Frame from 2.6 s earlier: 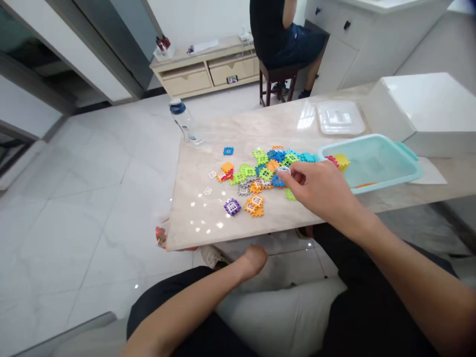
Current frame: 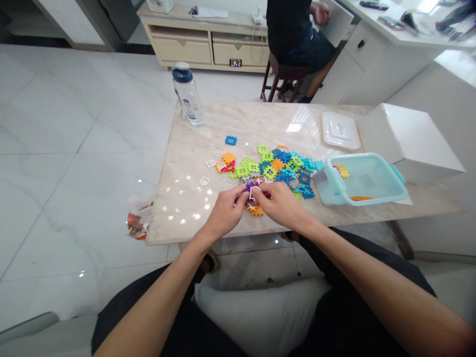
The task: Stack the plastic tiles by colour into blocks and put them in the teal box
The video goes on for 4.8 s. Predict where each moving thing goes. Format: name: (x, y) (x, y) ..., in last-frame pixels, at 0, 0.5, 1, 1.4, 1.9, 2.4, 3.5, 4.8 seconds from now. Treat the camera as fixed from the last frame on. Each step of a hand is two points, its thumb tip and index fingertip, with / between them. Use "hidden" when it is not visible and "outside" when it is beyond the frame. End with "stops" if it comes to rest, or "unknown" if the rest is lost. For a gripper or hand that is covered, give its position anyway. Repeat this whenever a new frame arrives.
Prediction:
purple plastic tile: (252, 188) (252, 189) (249, 189) (249, 189) (245, 188) (244, 187) (244, 187) (240, 187)
small white square insert: (254, 191) (255, 191) (253, 191) (251, 191) (247, 190) (246, 189) (246, 189) (243, 187)
left hand: (251, 193)/(252, 202) (251, 193)/(253, 201) (249, 193)/(251, 202) (250, 197)/(253, 199) (248, 197)/(250, 197) (246, 195)/(247, 198) (240, 196)/(245, 185) (242, 194)/(241, 184)
right hand: (254, 190)/(260, 207) (254, 191)/(259, 207) (251, 190)/(257, 206) (249, 189)/(255, 205) (246, 188)/(249, 202) (245, 187)/(246, 202) (243, 190)/(247, 202) (239, 188)/(246, 197)

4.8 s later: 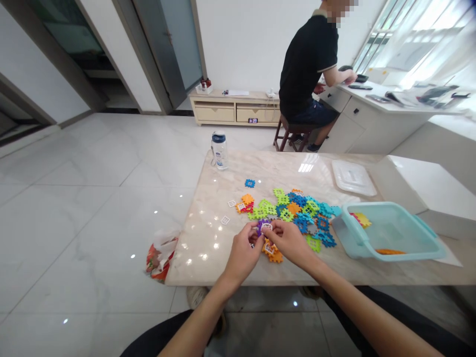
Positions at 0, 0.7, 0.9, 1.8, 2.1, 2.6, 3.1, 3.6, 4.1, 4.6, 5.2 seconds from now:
left hand: (266, 235)/(264, 225) (267, 235)/(266, 226) (265, 235)/(268, 226) (263, 228)/(266, 235) (262, 229)/(266, 235) (268, 234)/(271, 229) (266, 234)/(269, 228) (266, 235)/(271, 228) (266, 231)/(268, 225) (263, 232)/(260, 229) (229, 220)/(232, 214)
right hand: (263, 230)/(269, 239) (264, 231)/(270, 241) (265, 231)/(272, 241) (266, 236)/(271, 245) (267, 238)/(270, 244) (272, 235)/(273, 241) (270, 235)/(271, 240) (270, 232)/(271, 241) (266, 227)/(287, 245) (265, 243)/(258, 221) (259, 249)/(252, 237)

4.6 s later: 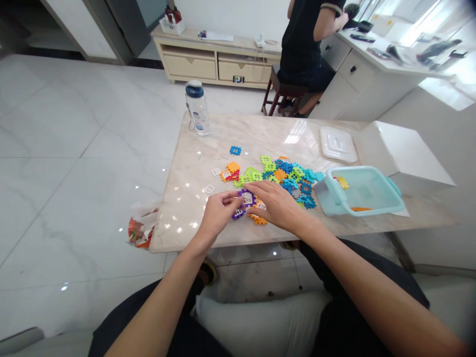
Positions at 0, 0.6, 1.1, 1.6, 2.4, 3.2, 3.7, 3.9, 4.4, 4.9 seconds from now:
stack of purple tiles: (238, 212) (233, 212) (232, 213) (232, 213) (232, 215) (230, 214) (233, 196) (237, 201) (243, 201) (237, 209)
left hand: (246, 198)/(243, 195) (210, 188)/(213, 182) (208, 191)/(213, 185) (210, 191)/(215, 185) (211, 191)/(216, 185) (203, 189)/(207, 183) (220, 183)/(226, 186) (236, 192)/(247, 197) (247, 197)/(251, 200) (242, 204)/(248, 204)
right hand: (249, 208)/(241, 188) (243, 215)/(235, 204) (242, 217)/(234, 208) (242, 212)/(235, 210) (242, 217)/(234, 210) (239, 217)/(235, 213) (238, 206)/(233, 191) (242, 209)/(236, 191) (242, 213)/(236, 193) (234, 221)/(227, 199)

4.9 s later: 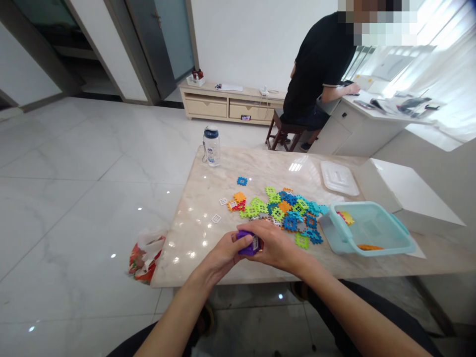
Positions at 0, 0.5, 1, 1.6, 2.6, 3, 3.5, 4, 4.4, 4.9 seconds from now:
stack of purple tiles: (248, 244) (245, 240) (247, 242) (245, 240) (243, 241) (244, 239) (235, 234) (236, 229) (239, 228) (236, 231)
left hand: (252, 238)/(256, 237) (251, 235)/(253, 235) (250, 237)/(255, 235) (250, 238)/(255, 238) (251, 241)/(256, 236) (253, 239)/(255, 235) (248, 236)/(244, 235) (247, 232)/(242, 230) (249, 231)/(244, 226) (248, 232)/(244, 233)
right hand: (243, 255)/(237, 231) (241, 255)/(236, 227) (243, 251)/(237, 232) (240, 251)/(235, 228) (238, 252)/(233, 229) (241, 248)/(235, 227) (246, 235)/(230, 224) (244, 234)/(234, 215) (246, 234)/(237, 216) (244, 233)/(232, 219)

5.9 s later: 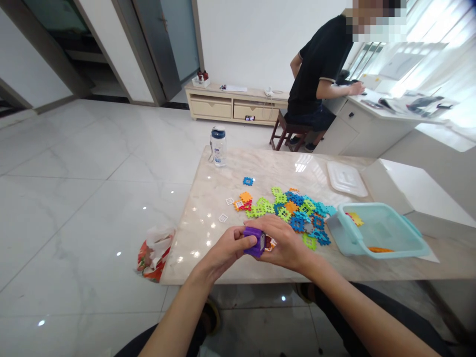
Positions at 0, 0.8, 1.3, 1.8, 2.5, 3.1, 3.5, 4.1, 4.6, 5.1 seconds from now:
stack of purple tiles: (254, 242) (252, 241) (252, 242) (256, 233) (246, 229) (252, 233) (247, 232) (250, 234) (255, 250) (254, 249)
left hand: (259, 241)/(264, 237) (259, 237)/(262, 238) (260, 236)/(263, 236) (266, 232)/(262, 226) (254, 225)/(253, 225) (261, 229)/(258, 227) (259, 232)/(257, 235) (264, 237)/(259, 232) (263, 245)/(266, 235) (265, 251)/(267, 237)
right hand: (253, 250)/(245, 229) (248, 253)/(242, 226) (246, 253)/(241, 229) (256, 238)/(248, 224) (248, 242)/(244, 218) (257, 241)/(254, 230) (252, 244)/(245, 225) (252, 243)/(244, 225) (250, 259)/(240, 238) (249, 260)/(240, 239)

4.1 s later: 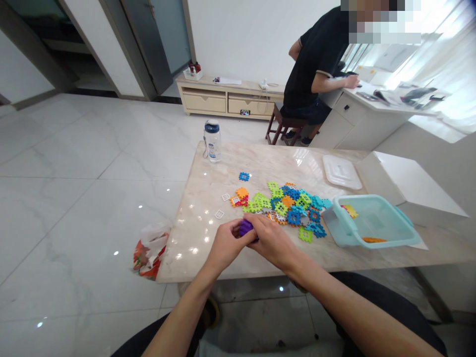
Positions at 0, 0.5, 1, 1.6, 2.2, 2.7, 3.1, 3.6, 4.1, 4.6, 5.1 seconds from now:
stack of purple tiles: (246, 230) (251, 246) (249, 245) (248, 243) (245, 246) (238, 245) (242, 243) (243, 233) (243, 228) (241, 236) (241, 236)
left hand: (259, 233)/(255, 228) (258, 241)/(262, 230) (260, 246)/(262, 232) (259, 242)/(261, 239) (254, 243)/(258, 233) (245, 245)/(252, 237) (246, 239)/(252, 241) (251, 232)/(246, 232) (246, 226)/(244, 224) (244, 235)/(242, 233) (242, 234)/(234, 234)
right hand: (248, 238)/(239, 221) (246, 255)/(235, 235) (245, 256)/(235, 236) (246, 253)/(236, 231) (241, 256)/(233, 232) (235, 257)/(228, 238) (237, 258)/(233, 235) (244, 243)/(240, 231) (245, 227)/(243, 231) (245, 235)/(244, 239) (246, 234)/(247, 240)

